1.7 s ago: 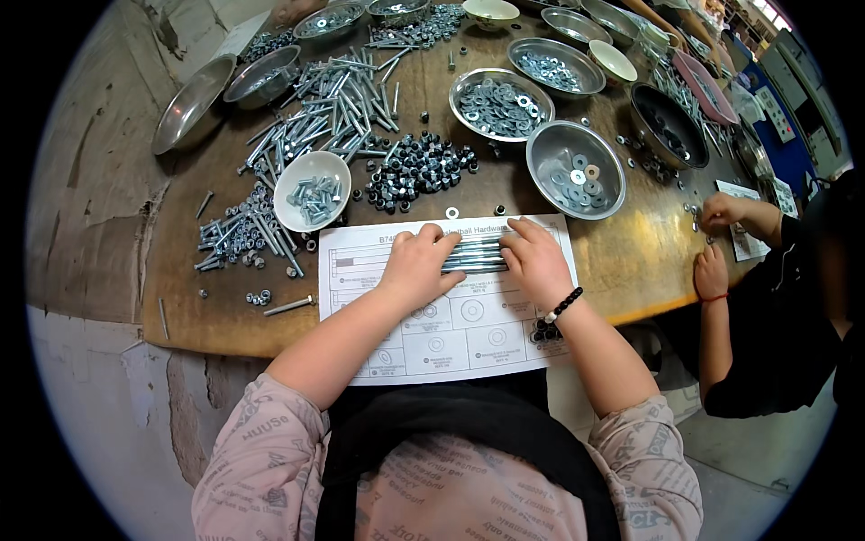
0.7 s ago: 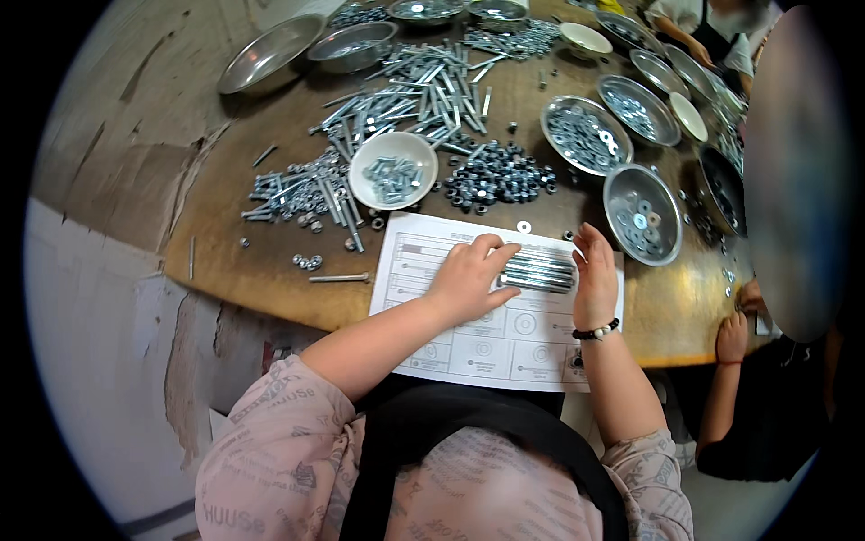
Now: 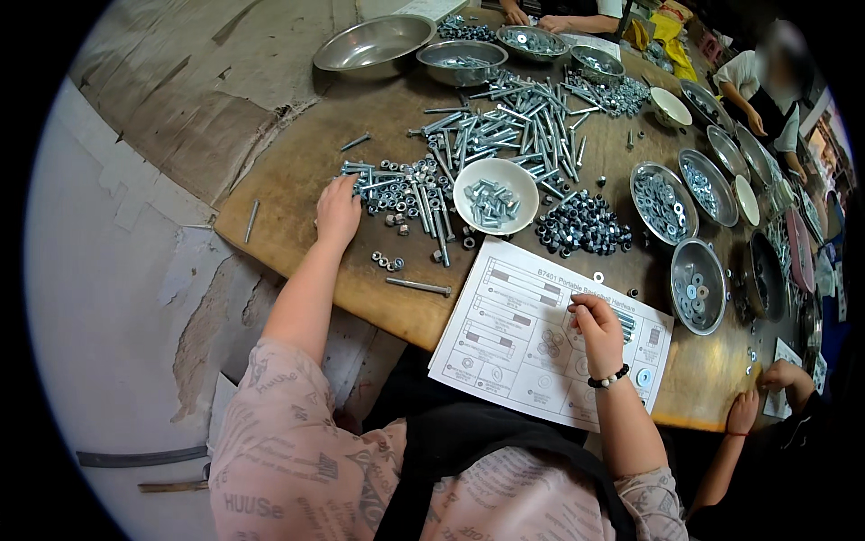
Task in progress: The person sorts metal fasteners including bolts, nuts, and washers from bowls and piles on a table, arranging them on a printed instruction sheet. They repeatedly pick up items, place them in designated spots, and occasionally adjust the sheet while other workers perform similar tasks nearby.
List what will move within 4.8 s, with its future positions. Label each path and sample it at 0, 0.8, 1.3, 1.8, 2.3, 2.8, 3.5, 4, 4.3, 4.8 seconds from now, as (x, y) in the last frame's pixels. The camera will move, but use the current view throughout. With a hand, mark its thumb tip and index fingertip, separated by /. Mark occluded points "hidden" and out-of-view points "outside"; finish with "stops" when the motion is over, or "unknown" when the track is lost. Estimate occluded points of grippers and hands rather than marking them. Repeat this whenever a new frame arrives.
pair of short bolts: hidden hidden hidden hidden hidden hidden (498, 218) (522, 227) (600, 285) (656, 329)
left hand: (355, 198)/(354, 176) (467, 210)/(472, 185) (478, 207)/(488, 205) (478, 201)/(488, 195) (478, 206)/(490, 201) (480, 204)/(493, 201) (485, 226)/(494, 214) (502, 234)/(516, 217) (557, 271)/(565, 255) (638, 345)/(643, 340)
right hand: (578, 310)/(572, 300) (586, 306)/(580, 298) (594, 318)/(589, 308) (585, 311)/(580, 301) (581, 310)/(574, 301) (566, 297)/(559, 290) (539, 262)/(533, 257) (511, 238)/(517, 225) (596, 289)/(594, 278) (656, 344)/(658, 334)

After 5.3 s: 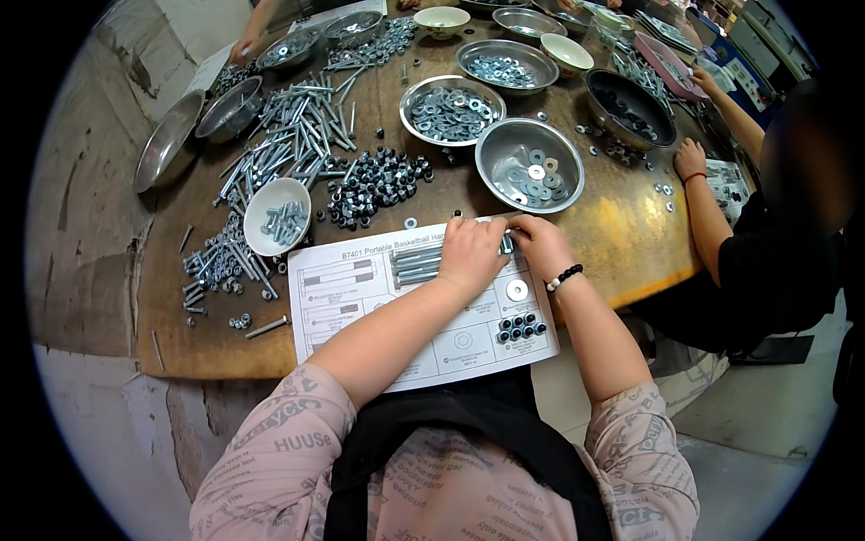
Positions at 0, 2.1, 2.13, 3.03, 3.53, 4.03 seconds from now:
pair of thick bolts: hidden (231, 284) (250, 286) (341, 342) stops
left hand: (506, 259)/(505, 229) (230, 292)/(233, 278) (246, 298)/(252, 284) (335, 354)/(335, 332) (255, 322)/(252, 308) (248, 294)/(239, 280)
right hand: (514, 234)/(511, 223) (398, 311)/(392, 301) (394, 314)/(388, 303) (376, 344)/(373, 331) (353, 308)/(350, 297) (281, 300)/(282, 288)

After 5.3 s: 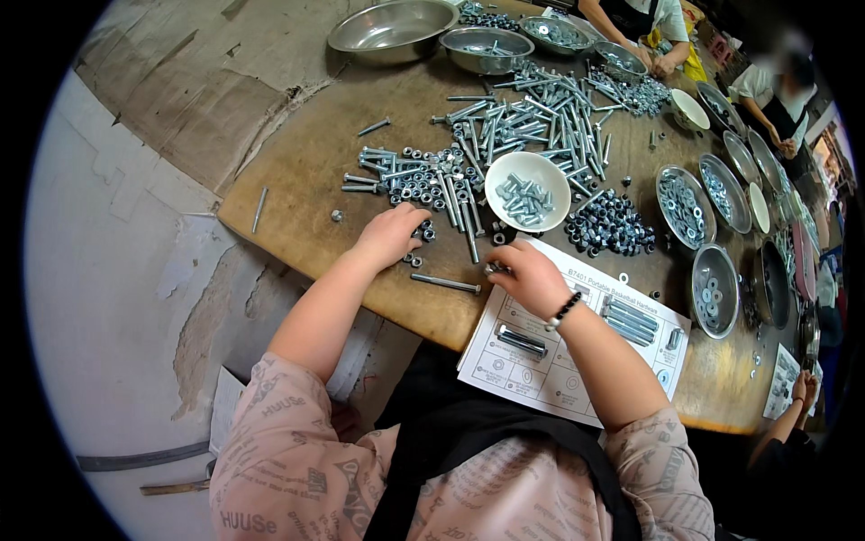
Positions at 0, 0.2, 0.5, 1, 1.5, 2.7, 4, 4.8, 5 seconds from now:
pair of large silver nuts: (424, 231) (427, 237) (436, 237) (526, 273) (572, 343) stops
pair of large silver nuts: (493, 268) (542, 284) (596, 319) (578, 351) (585, 346) stops
small silver nut: hidden hidden hidden hidden hidden hidden (489, 335) (498, 362) (498, 362)
left hand: (417, 241)/(424, 217) (422, 244)/(428, 221) (427, 242)/(431, 226) (517, 280)/(522, 264) (564, 356)/(584, 331) (477, 314)/(483, 297) (476, 339)/(483, 322) (471, 283)/(473, 276) (466, 285)/(470, 280)
right hand: (495, 278)/(493, 261) (537, 296)/(537, 278) (588, 328)/(591, 311) (574, 360)/(577, 345) (577, 363)/(589, 338) (625, 363)/(628, 347) (629, 354)/(631, 339) (720, 332)/(724, 325) (715, 313)/(720, 302)

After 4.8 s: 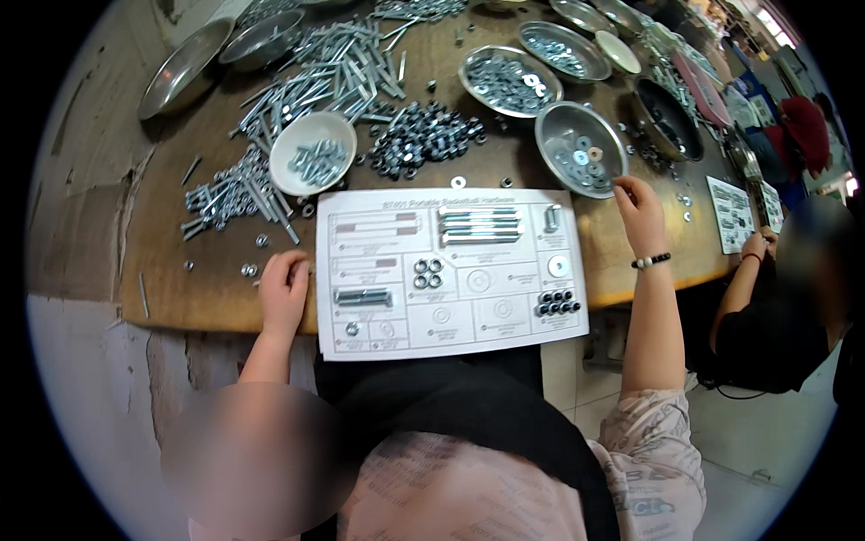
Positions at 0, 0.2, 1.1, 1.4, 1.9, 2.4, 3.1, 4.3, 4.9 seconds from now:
stack of silver washers: hidden hidden hidden hidden hidden (483, 76) (524, 76) (435, 217) (449, 266)
left hand: (304, 264)/(302, 258) (303, 268)/(304, 262) (305, 268)/(307, 263) (308, 268)/(310, 262) (309, 272)/(311, 268) (310, 279)/(312, 275) (315, 272)/(315, 268) (439, 228)/(442, 196) (434, 283)/(455, 251)
right hand: (613, 190)/(614, 181) (601, 172)/(602, 159) (570, 173)/(573, 161) (573, 165)/(578, 158) (512, 107)/(511, 90) (487, 84)/(482, 81) (531, 68)/(528, 64) (471, 204)/(436, 186) (449, 287)/(436, 227)

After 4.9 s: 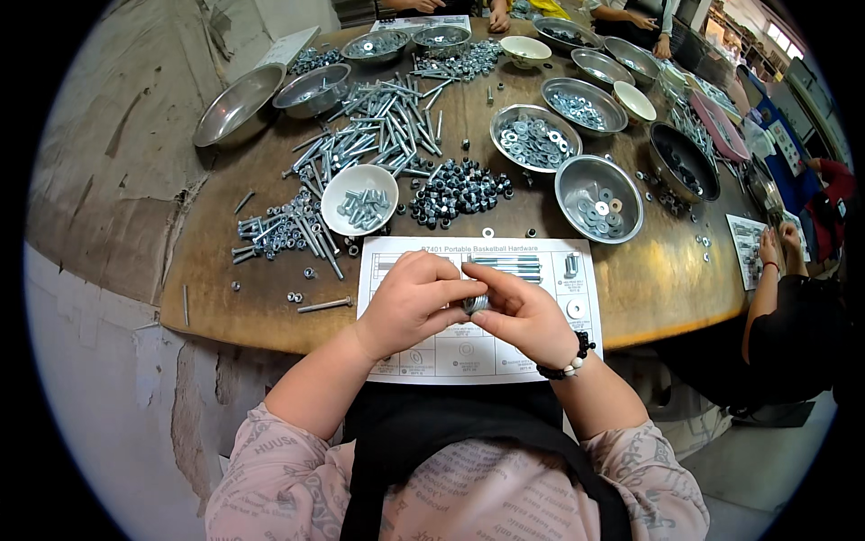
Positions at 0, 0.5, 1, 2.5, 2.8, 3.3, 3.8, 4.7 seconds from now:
printed instruction sheet: (480, 311) (480, 311) (480, 311) (480, 311) (480, 311) (479, 311) (488, 311) (604, 316)
stack of silver washers: (476, 304) (486, 310) (505, 313) (708, 308) stops
left hand: (460, 314)/(477, 286) (469, 322)/(484, 297) (484, 325)/(498, 299) (449, 313)/(458, 287) (357, 287)/(355, 265) (351, 298)/(356, 286) (352, 292)/(360, 284) (536, 307)/(538, 294)
right hand: (471, 317)/(463, 267) (480, 330)/(472, 273) (496, 331)/(488, 277) (584, 210)/(577, 193) (599, 145)/(594, 136) (609, 347)/(610, 332) (613, 351)/(610, 339) (678, 360)/(673, 346)

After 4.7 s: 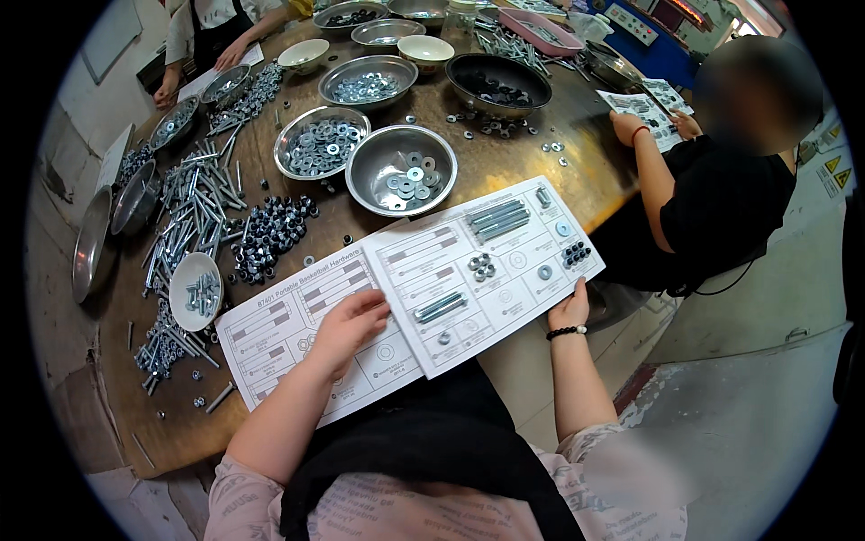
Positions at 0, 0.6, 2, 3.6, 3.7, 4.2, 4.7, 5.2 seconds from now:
printed instruction sheet: (480, 270) (533, 236) (534, 227) stops
bunch of black lock nuts: hidden hidden (274, 277) (376, 319) (383, 323) (426, 335) (429, 338) hidden
bunch of black lock nuts: hidden hidden (315, 204) (449, 320) (452, 323) (445, 323) (447, 325) hidden
left hand: (380, 312)/(382, 296) (380, 319)/(382, 289) (278, 280)/(277, 271) (375, 326)/(375, 311) (385, 331)/(384, 316) (415, 340)/(431, 327) (295, 285)/(289, 269) (278, 275)/(275, 260)
right hand: (582, 276)/(570, 263) (589, 249)/(571, 238) (323, 214)/(319, 194) (458, 327)/(447, 315) (462, 331)/(451, 320) (457, 330)/(446, 319) (376, 278)/(372, 269) (313, 234)/(314, 225)

